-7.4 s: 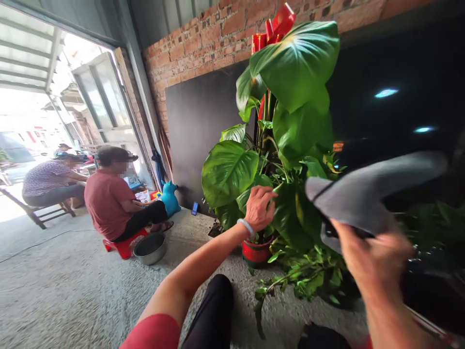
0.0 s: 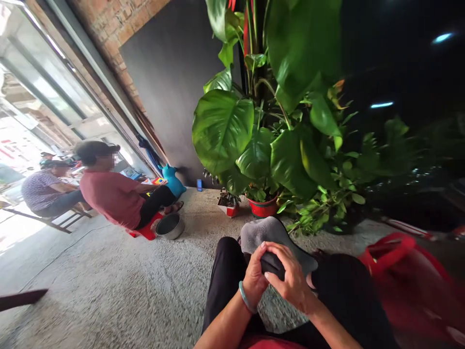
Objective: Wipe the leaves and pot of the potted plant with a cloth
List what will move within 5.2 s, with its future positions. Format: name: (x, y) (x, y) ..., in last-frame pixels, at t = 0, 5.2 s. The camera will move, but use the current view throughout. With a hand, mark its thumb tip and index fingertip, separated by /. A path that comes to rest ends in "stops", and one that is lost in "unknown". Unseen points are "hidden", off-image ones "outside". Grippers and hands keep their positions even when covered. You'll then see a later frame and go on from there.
gray cloth: (272, 245) (253, 238)
left hand: (266, 244)/(268, 248) (256, 239)/(257, 239)
right hand: (271, 270)/(264, 249) (270, 239)/(263, 239)

